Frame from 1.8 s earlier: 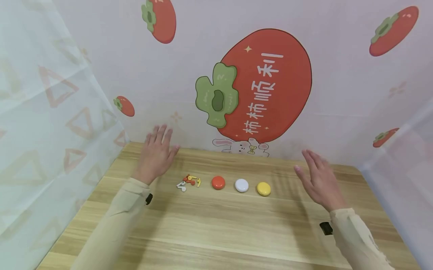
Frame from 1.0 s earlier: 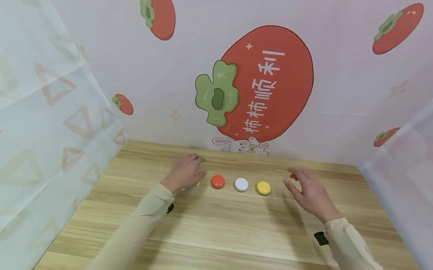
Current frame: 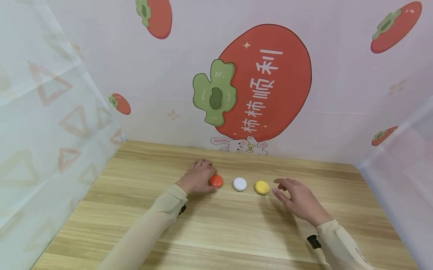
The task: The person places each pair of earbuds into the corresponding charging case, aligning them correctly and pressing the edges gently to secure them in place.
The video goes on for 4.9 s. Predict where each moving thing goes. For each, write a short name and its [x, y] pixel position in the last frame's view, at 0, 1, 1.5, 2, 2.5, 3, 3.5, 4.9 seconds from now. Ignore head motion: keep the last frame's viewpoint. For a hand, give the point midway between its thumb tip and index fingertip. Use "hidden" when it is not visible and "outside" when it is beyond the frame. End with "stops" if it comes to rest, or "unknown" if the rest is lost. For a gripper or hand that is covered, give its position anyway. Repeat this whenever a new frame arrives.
red earbud charging case: [216, 181] [224, 178] [229, 175] [231, 175] [235, 175] [238, 177] stops
left hand: [216, 183] [224, 181] [228, 178] [231, 177] [234, 177] stops
right hand: [274, 187] [257, 187] [250, 182] [246, 181] [242, 180] [238, 183] stops

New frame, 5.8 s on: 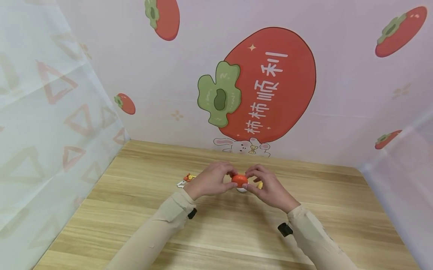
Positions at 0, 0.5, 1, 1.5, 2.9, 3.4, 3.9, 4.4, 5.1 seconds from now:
red earbud charging case: [239, 181] [239, 181] [239, 180] [240, 170] [240, 174] [241, 170] [243, 171] stops
left hand: [237, 184] [237, 184] [237, 182] [238, 172] [238, 174] [238, 171] stops
right hand: [243, 185] [243, 186] [244, 185] [244, 179] [243, 181] [243, 176] [244, 177] stops

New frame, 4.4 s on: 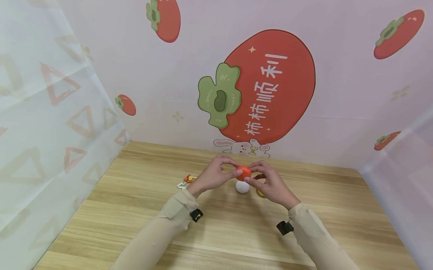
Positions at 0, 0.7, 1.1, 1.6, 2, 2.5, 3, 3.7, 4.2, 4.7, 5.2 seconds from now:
red earbud charging case: [243, 173] [243, 174] [242, 175] [242, 174] [245, 172] [251, 171] [253, 172] [256, 174] stops
left hand: [242, 171] [240, 170] [240, 169] [239, 168] [229, 162] [212, 158] [201, 166] [193, 170] [189, 172] [187, 174] [186, 176]
right hand: [245, 179] [246, 179] [245, 179] [245, 180] [248, 178] [254, 176] [257, 178] [259, 180] stops

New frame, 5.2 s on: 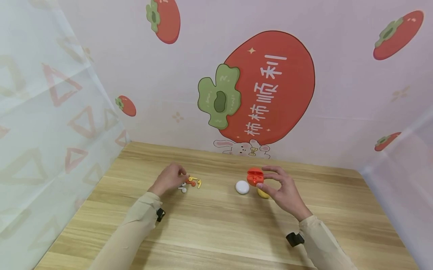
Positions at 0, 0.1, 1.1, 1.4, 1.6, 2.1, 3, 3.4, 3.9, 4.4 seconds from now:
red earbud charging case: [255, 177] [255, 177] [254, 180] [253, 179] [253, 179] [251, 180] [249, 180] [248, 179] [246, 177] [244, 176]
red earbud: [187, 178] [187, 178] [188, 176] [188, 175] [189, 172] [197, 167] [213, 166] [222, 170] [230, 175] [229, 173]
left hand: [186, 177] [186, 177] [187, 181] [186, 179] [188, 175] [196, 171] [212, 169] [222, 174] [229, 180] [228, 177]
right hand: [259, 183] [259, 183] [257, 185] [257, 186] [256, 186] [254, 186] [252, 185] [251, 184] [248, 182] [247, 181]

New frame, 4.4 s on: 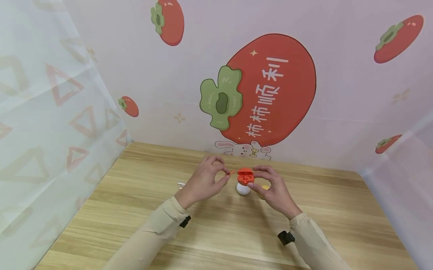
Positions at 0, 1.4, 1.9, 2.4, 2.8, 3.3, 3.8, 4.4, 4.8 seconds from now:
left hand: [229, 177] [235, 179] [236, 181] [236, 181] [235, 179] [233, 177] [236, 178] stops

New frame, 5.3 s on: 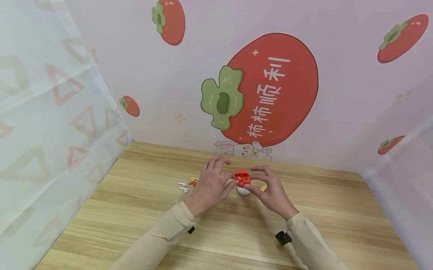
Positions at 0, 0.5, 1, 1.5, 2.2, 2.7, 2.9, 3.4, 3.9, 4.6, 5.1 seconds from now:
left hand: [236, 181] [237, 181] [236, 180] [238, 182] [238, 182] [239, 182] [238, 182] [232, 178] [223, 173] [237, 182] [238, 183]

